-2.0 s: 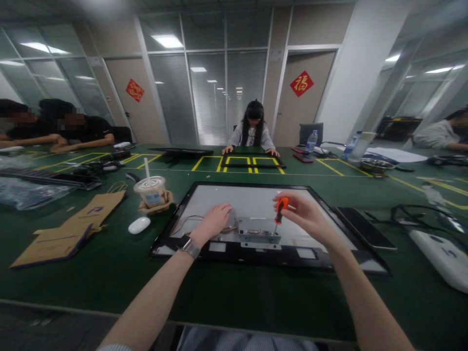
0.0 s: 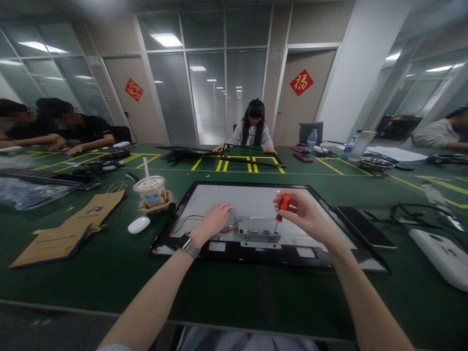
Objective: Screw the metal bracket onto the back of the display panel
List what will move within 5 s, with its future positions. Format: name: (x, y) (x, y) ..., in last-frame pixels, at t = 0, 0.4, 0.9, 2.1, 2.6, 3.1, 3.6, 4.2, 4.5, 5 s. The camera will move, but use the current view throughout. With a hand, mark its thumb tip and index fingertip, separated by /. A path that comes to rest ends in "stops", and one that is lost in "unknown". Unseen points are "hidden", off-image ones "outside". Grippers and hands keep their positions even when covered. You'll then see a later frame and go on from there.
orange and black screwdriver: (280, 214) (281, 214) (282, 213) (282, 213) (280, 213) (280, 213) (281, 213) (278, 213) (280, 211) (267, 211)
right hand: (281, 211)/(278, 197) (284, 212)/(279, 197) (283, 212)/(279, 197) (281, 212)/(279, 200) (280, 213)/(275, 192) (279, 214)/(278, 199) (280, 211)/(277, 196) (277, 214)/(273, 199) (282, 212)/(277, 193) (271, 208)/(271, 192)

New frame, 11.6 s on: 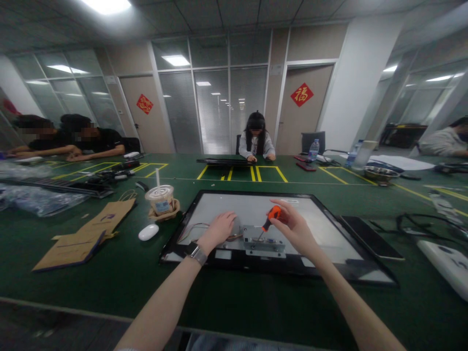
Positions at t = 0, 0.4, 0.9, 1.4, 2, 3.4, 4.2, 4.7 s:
orange and black screwdriver: (268, 223) (269, 223) (267, 223) (268, 224) (265, 225) (281, 220) stops
right hand: (272, 219)/(270, 202) (273, 219)/(270, 205) (274, 219)/(269, 203) (273, 222)/(269, 207) (268, 226)/(265, 210) (276, 215)/(280, 203) stops

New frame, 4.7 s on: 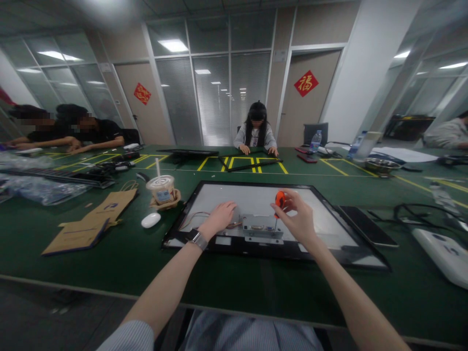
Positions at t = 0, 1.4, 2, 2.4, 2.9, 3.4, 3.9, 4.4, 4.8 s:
orange and black screwdriver: (278, 209) (280, 211) (279, 210) (280, 210) (279, 210) (283, 204) (299, 197) hidden hidden
left hand: (233, 211)/(237, 206) (233, 211)/(237, 206) (233, 211)/(237, 206) (233, 211)/(237, 206) (233, 211)/(237, 206) (233, 211)/(237, 206) (233, 211)/(237, 206) (246, 218)/(245, 208) (247, 234)/(250, 214)
right hand: (275, 205)/(279, 192) (280, 202)/(278, 197) (286, 199)/(278, 189) (284, 200)/(277, 188) (283, 202)/(277, 190) (281, 200)/(284, 183) (295, 198)/(293, 187) (281, 227)/(275, 208) (281, 236)/(272, 215)

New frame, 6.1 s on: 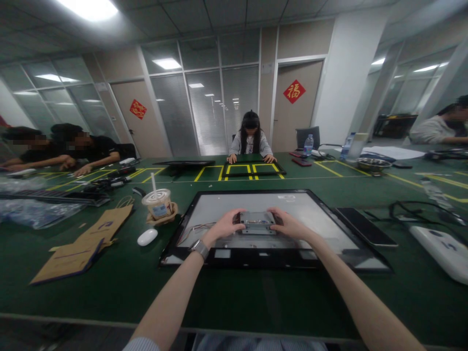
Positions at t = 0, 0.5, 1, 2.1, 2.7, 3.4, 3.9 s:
silver metal bracket: (257, 222) (261, 235) (262, 235) stops
left hand: (245, 227)/(247, 212) (245, 242)/(246, 219) (245, 244)/(247, 223) (247, 245)/(248, 228) (252, 244)/(252, 225) (254, 244)/(260, 229) (254, 244)/(261, 231)
right hand: (272, 227)/(266, 212) (281, 243)/(273, 222) (282, 243)/(273, 222) (282, 245)/(273, 227) (276, 244)/(269, 227) stops

